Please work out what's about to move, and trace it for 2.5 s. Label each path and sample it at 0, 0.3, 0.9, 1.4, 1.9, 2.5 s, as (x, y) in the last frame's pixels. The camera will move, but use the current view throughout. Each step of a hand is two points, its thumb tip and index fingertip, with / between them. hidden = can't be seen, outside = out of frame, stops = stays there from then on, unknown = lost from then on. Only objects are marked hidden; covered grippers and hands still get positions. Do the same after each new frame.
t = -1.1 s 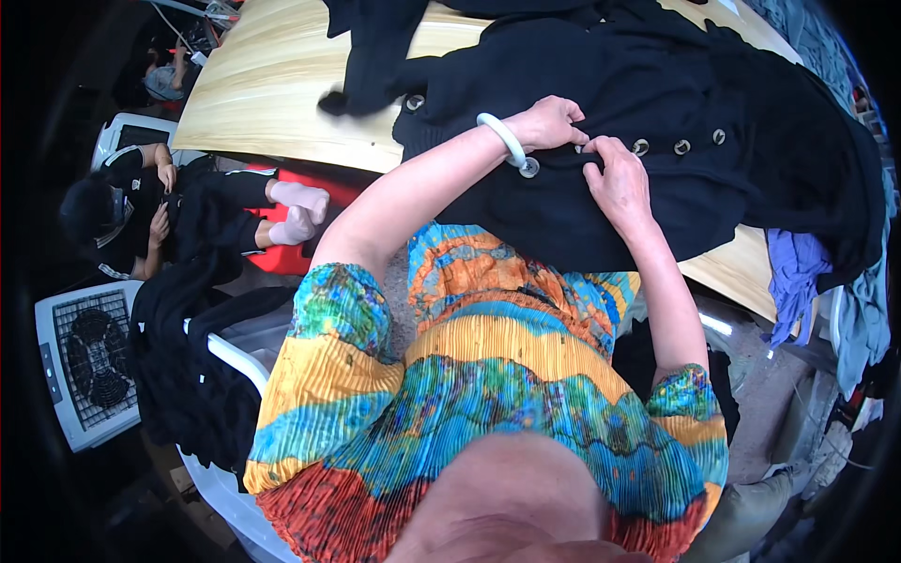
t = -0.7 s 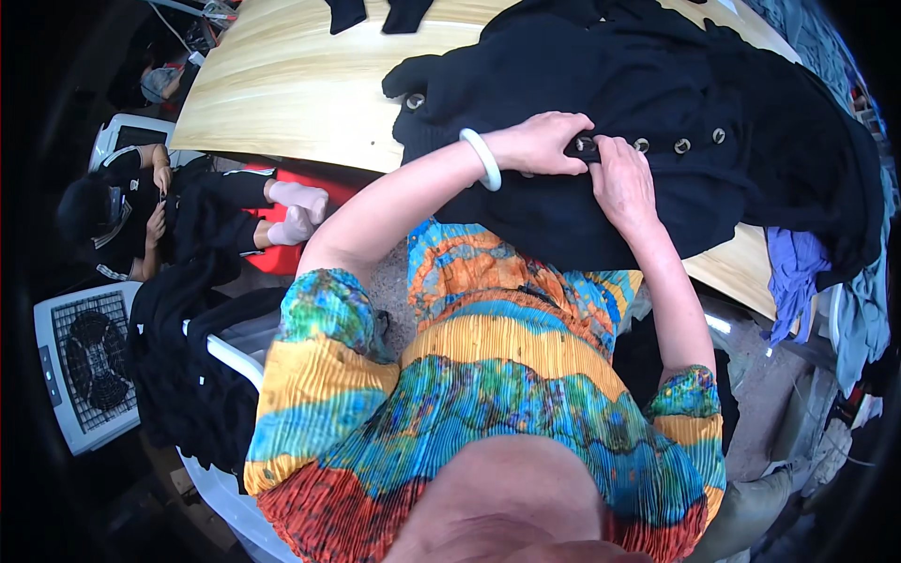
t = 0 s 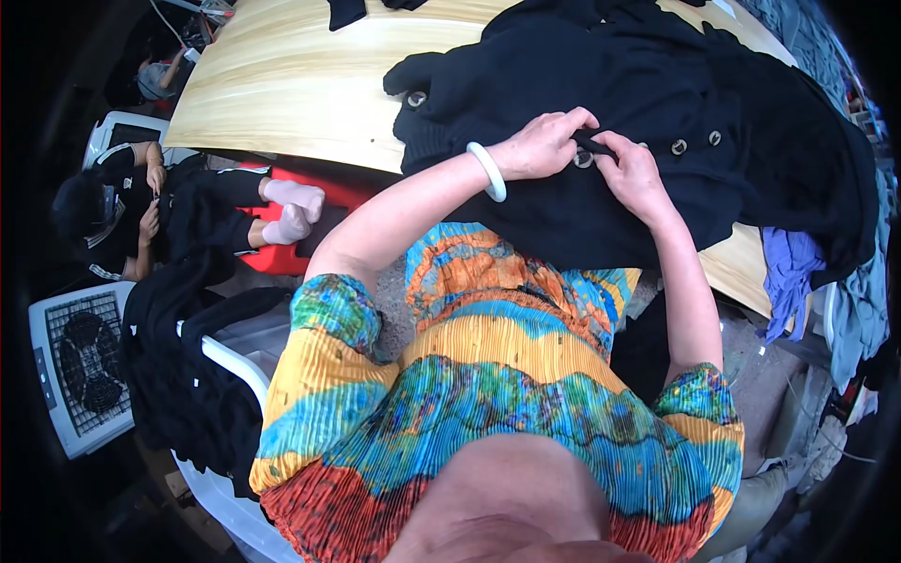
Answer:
left hand: (572, 141)/(593, 122) (567, 143)/(582, 122) (625, 137)/(618, 120) (622, 146)/(617, 138) (618, 166)/(617, 146) (608, 151)/(621, 142)
right hand: (604, 154)/(599, 143) (588, 152)/(591, 153) (636, 184)/(633, 172) (626, 173)/(628, 162) (627, 167)/(634, 149) (635, 164)/(632, 151)

